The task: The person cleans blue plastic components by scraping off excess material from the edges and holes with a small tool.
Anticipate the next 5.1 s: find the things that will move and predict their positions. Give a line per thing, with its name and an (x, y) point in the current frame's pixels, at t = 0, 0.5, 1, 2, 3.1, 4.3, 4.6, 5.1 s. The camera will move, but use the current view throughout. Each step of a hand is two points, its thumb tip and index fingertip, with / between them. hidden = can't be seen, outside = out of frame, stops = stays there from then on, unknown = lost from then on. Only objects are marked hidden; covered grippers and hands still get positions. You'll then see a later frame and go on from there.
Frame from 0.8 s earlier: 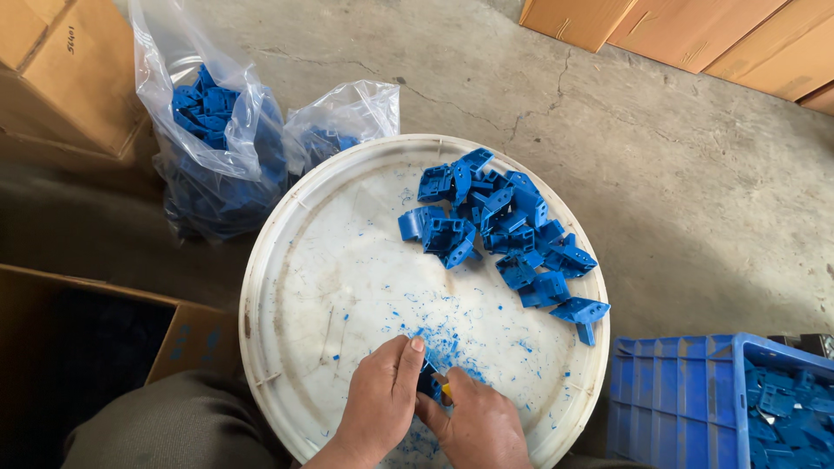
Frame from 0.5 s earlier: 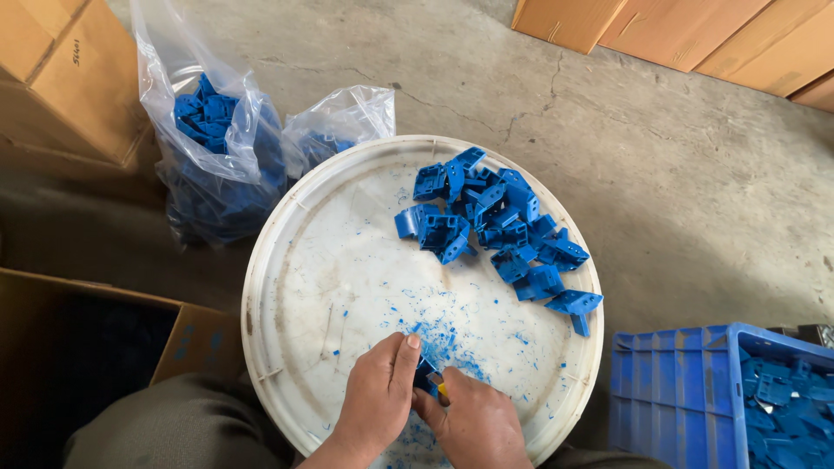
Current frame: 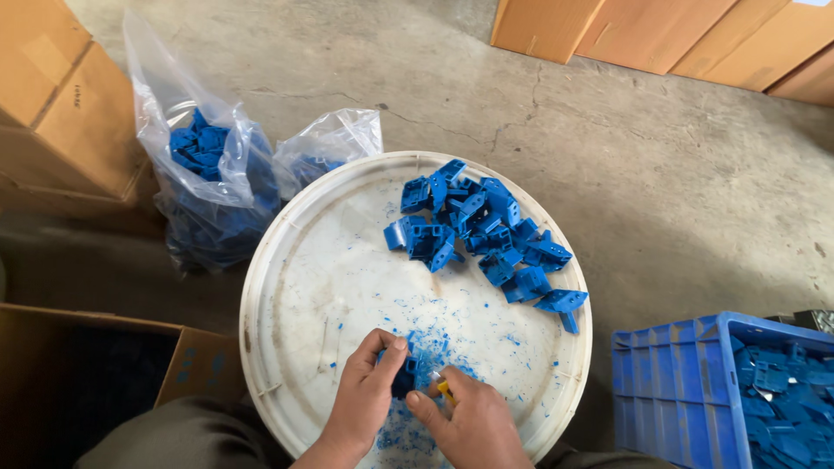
blue plastic component: (403, 375) (416, 361) (413, 360) (407, 385) (410, 382) (407, 382) (405, 382) (394, 369)
yellow utility knife: (442, 386) (439, 381) (436, 396) (433, 383) (431, 400) (431, 402) (429, 410) (435, 395)
left hand: (402, 343)/(403, 365) (407, 360)/(408, 356) (410, 358)/(410, 357) (411, 340)/(405, 369) (411, 340)/(407, 370) (408, 337)/(405, 369) (402, 337)/(401, 369) (371, 330)/(380, 341)
right hand: (409, 401)/(436, 393) (406, 388)/(436, 389) (411, 392)/(438, 404) (391, 430)/(437, 379) (394, 424)/(435, 397) (391, 425)/(434, 398) (391, 426)/(432, 403) (396, 408)/(436, 412)

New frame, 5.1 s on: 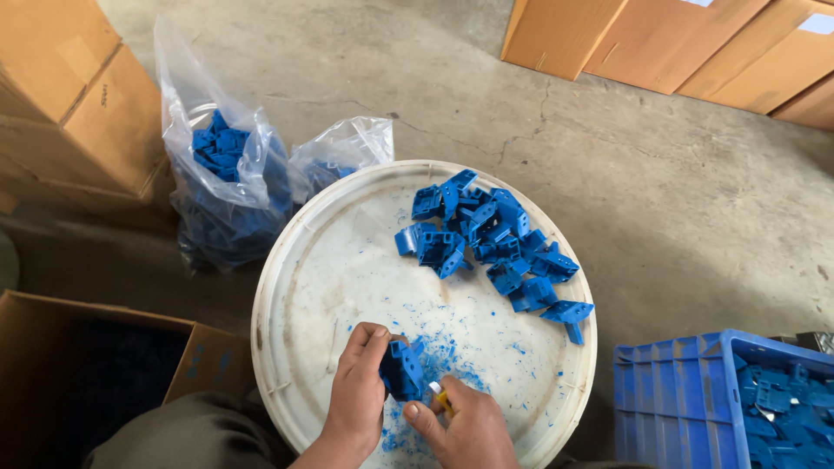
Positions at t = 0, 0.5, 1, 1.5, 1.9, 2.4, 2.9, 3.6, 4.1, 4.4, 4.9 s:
blue plastic component: (403, 370) (408, 369) (409, 366) (413, 391) (414, 392) (407, 370) (408, 381) (411, 350) (413, 330) (413, 382) (411, 386)
yellow utility knife: (442, 397) (440, 395) (429, 413) (446, 368) (440, 375) (451, 398) stops
left hand: (381, 331)/(390, 342) (383, 333)/(394, 341) (376, 329)/(391, 338) (419, 343)/(418, 360) (425, 344)/(419, 366) (401, 327)/(402, 353) (413, 339)/(406, 362) (412, 280)/(405, 293) (413, 282)/(407, 301) (418, 341)/(411, 366) (415, 342)/(410, 368)
right hand: (403, 408)/(442, 415) (410, 392)/(444, 408) (411, 408)/(433, 422) (454, 362)/(457, 373) (446, 372)/(452, 379) (429, 409)/(442, 384) (413, 411)/(439, 381) unknown

